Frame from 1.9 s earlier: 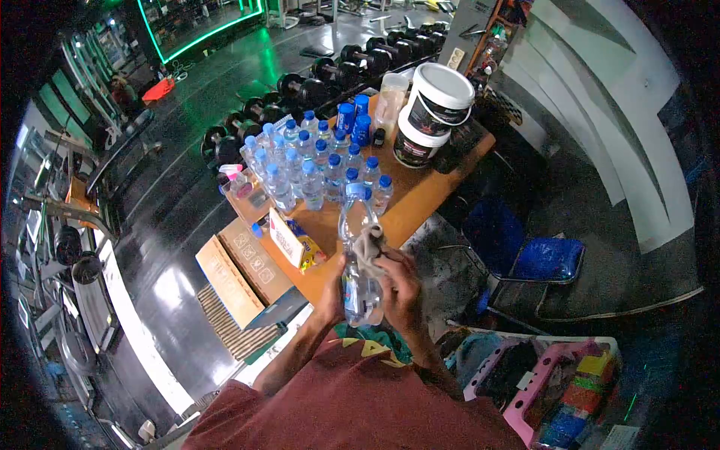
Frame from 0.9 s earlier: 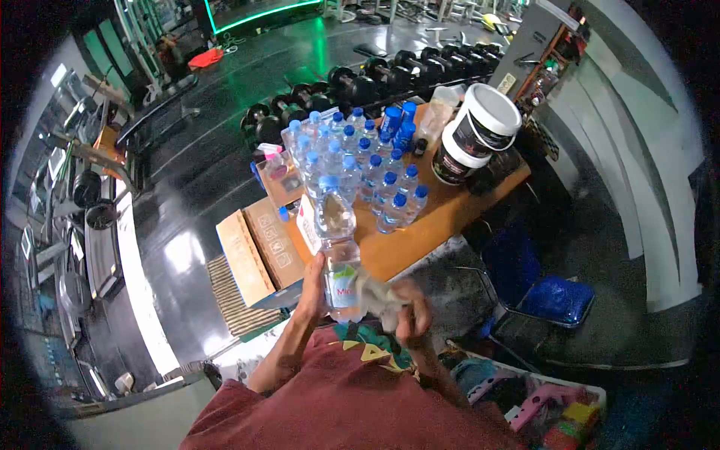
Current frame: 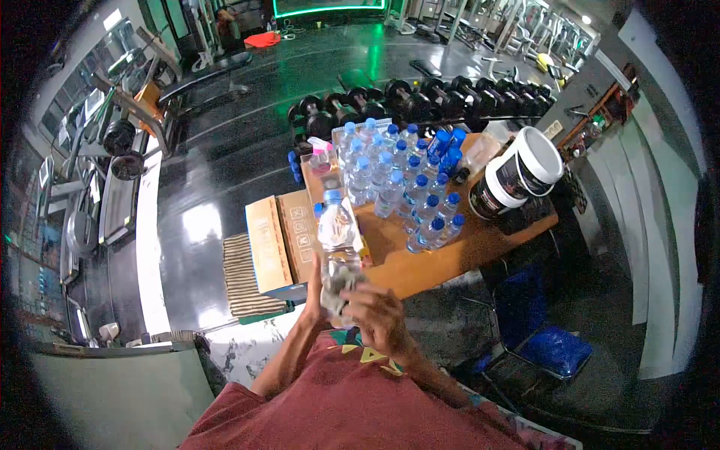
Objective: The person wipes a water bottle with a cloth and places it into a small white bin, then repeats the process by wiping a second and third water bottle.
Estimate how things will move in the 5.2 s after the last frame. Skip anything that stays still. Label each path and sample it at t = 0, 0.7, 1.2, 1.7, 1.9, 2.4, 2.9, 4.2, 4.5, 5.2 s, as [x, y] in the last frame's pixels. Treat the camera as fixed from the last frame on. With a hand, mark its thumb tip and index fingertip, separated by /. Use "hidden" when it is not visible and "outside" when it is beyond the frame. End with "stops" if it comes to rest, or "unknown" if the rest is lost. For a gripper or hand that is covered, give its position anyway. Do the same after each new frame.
clear water bottle with light blue cap: [340, 254] [281, 238] [270, 251] [263, 246] [266, 242] [262, 235] [266, 240] [265, 243] [271, 240] [280, 240]
grey-beige cloth: [341, 291] [289, 295] [318, 317] [338, 301] [348, 267] [315, 311] [294, 269] [305, 264] [302, 272] [300, 265]
left hand: [311, 257]/[352, 260] [260, 242]/[300, 242] [258, 259]/[276, 237] [286, 265]/[267, 235] [272, 250]/[265, 232] [239, 224]/[272, 220] [244, 222]/[277, 222] [239, 222]/[269, 222] [245, 222]/[274, 223] [256, 224]/[286, 227]
right hand: [360, 315]/[351, 309] [311, 309]/[302, 306] [328, 287]/[314, 284] [350, 297]/[330, 286] [348, 283]/[345, 269] [323, 289]/[324, 278] [289, 290]/[289, 292] [300, 276]/[298, 270] [304, 276]/[300, 271] [296, 280]/[293, 275]

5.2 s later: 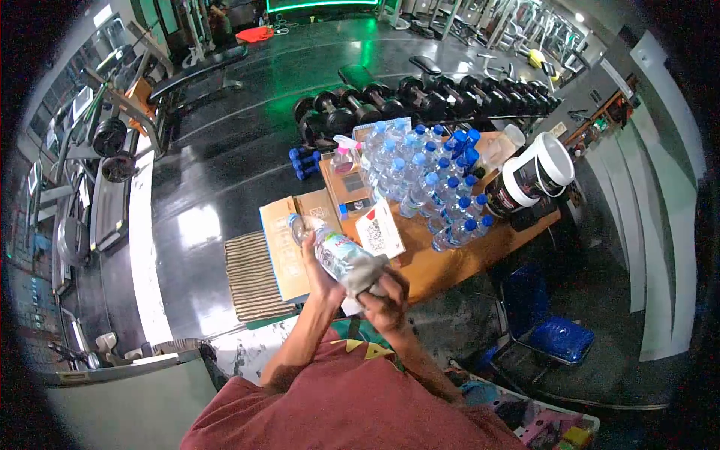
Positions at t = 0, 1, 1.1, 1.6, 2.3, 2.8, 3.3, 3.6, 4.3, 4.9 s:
clear water bottle with light blue cap: [334, 250] [331, 305] [334, 300] [343, 298] [397, 312] [452, 392] outside outside outside outside
grey-beige cloth: [364, 276] [378, 261] [376, 247] [370, 262] [436, 308] [439, 401] outside outside outside outside
left hand: [306, 233]/[339, 235] [339, 329]/[331, 293] [340, 328]/[331, 291] [346, 322]/[337, 285] [391, 339]/[398, 301] [447, 364]/[450, 380] outside outside outside outside
right hand: [358, 292]/[362, 288] [386, 256]/[385, 244] [387, 265]/[383, 251] [386, 278]/[384, 260] [452, 300]/[449, 290] [440, 405]/[458, 398] outside outside outside outside

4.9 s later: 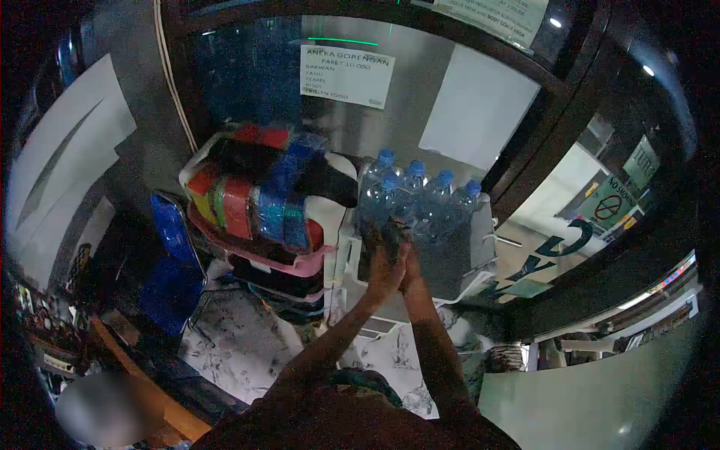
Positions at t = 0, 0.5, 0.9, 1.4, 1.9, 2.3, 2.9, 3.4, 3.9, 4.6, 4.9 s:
grey-beige cloth: [393, 240] [390, 251] [391, 258] [407, 258] [366, 361] [317, 411] outside outside outside outside outside
left hand: [406, 246]/[375, 225] [394, 252]/[383, 234] [382, 239]/[390, 238] [379, 306]/[373, 282] [285, 428]/[285, 415] outside outside outside outside outside outside
right hand: [405, 236]/[387, 230] [402, 235]/[389, 231] [401, 234]/[387, 230] [416, 253]/[400, 243] [382, 340]/[359, 336] [332, 417]/[320, 408] outside outside outside outside outside

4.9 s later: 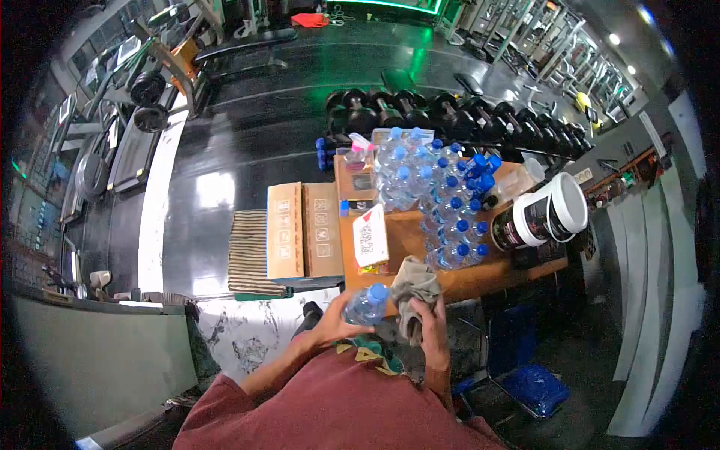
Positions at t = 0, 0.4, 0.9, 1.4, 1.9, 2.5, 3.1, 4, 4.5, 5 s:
grey-beige cloth: [414, 292] [305, 275] [349, 261] [341, 245] [314, 275] [318, 257] [310, 242] [286, 294] [311, 303] [318, 313]
clear water bottle with light blue cap: [366, 306] [308, 293] [303, 284] [298, 282] [295, 283] [296, 284] [299, 292] [294, 296] [306, 307] [314, 306]
left hand: [373, 331]/[369, 293] [319, 308]/[312, 278] [300, 307]/[291, 269] [280, 274]/[290, 263] [268, 259]/[294, 261] [272, 261]/[298, 271] [280, 268]/[299, 272] [273, 274]/[296, 281] [282, 286]/[310, 286] [293, 289]/[320, 292]
right hand: [418, 300]/[426, 284] [332, 299]/[310, 283] [338, 278]/[343, 255] [333, 269]/[341, 249] [319, 294]/[312, 272] [321, 282]/[313, 256] [318, 271]/[311, 248] [311, 310]/[294, 291] [337, 321]/[321, 304] [344, 324]/[326, 312]

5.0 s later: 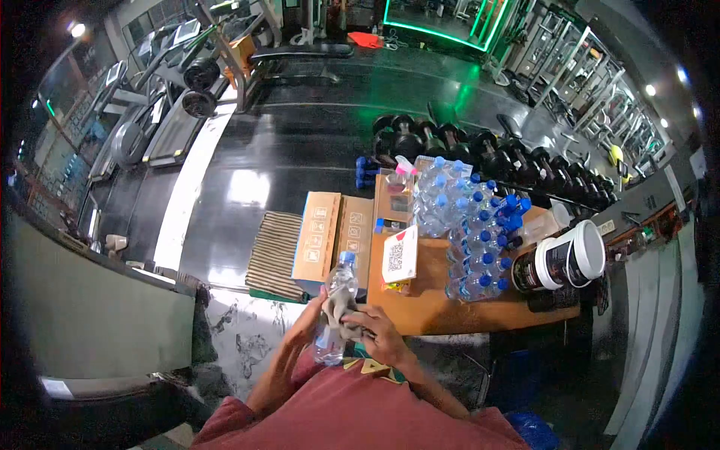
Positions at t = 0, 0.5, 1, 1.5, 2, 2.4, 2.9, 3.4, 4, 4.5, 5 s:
grey-beige cloth: [343, 313] [333, 294] [323, 280] [313, 269] [332, 262] [353, 245] [356, 275] [365, 278] [321, 269] [347, 244] [326, 305]
clear water bottle with light blue cap: [335, 309] [318, 289] [315, 290] [316, 292] [318, 295] [325, 298] [324, 268] [334, 259] [319, 250] [318, 259] [300, 259]
left hand: [322, 288]/[346, 296] [307, 266]/[326, 275] [308, 267]/[327, 272] [303, 269]/[325, 276] [311, 267]/[329, 272] [321, 276]/[334, 284] [304, 257]/[318, 249] [329, 285]/[320, 252] [296, 253]/[320, 251] [290, 250]/[325, 256] [279, 252]/[310, 255]
right hand: [366, 328]/[351, 313] [351, 313]/[338, 294] [338, 305]/[327, 286] [332, 297]/[316, 284] [340, 292]/[332, 272] [358, 277]/[353, 254] [360, 279]/[363, 265] [354, 274]/[343, 265] [335, 299]/[317, 282] [352, 279]/[346, 255] [347, 313]/[336, 303]

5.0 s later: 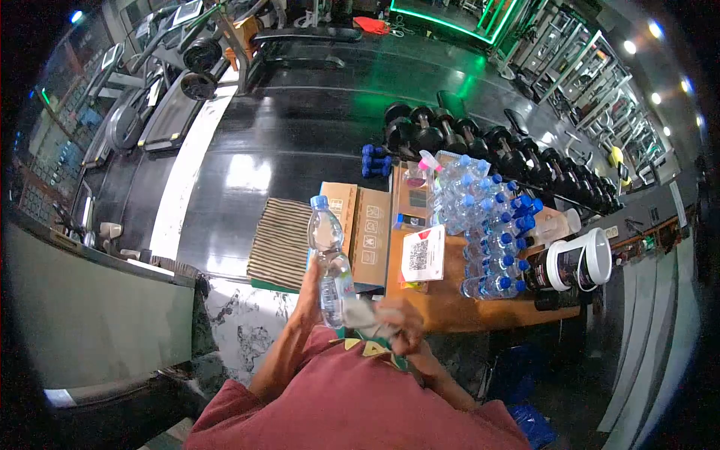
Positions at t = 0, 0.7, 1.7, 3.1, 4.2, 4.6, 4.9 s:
grey-beige cloth: [369, 317] [377, 299] [351, 318] [344, 329] [326, 284] [374, 284] [378, 297]
left hand: [309, 257]/[340, 258] [311, 264]/[345, 268] [303, 266]/[341, 272] [293, 257]/[326, 259] [312, 251]/[344, 257] [320, 246]/[342, 247] [328, 255]/[332, 246]
right hand: [391, 325]/[380, 315] [384, 316]/[377, 298] [373, 335]/[356, 324] [362, 342]/[351, 326] [359, 306]/[340, 299] [379, 303]/[381, 283] [386, 292]/[374, 284]

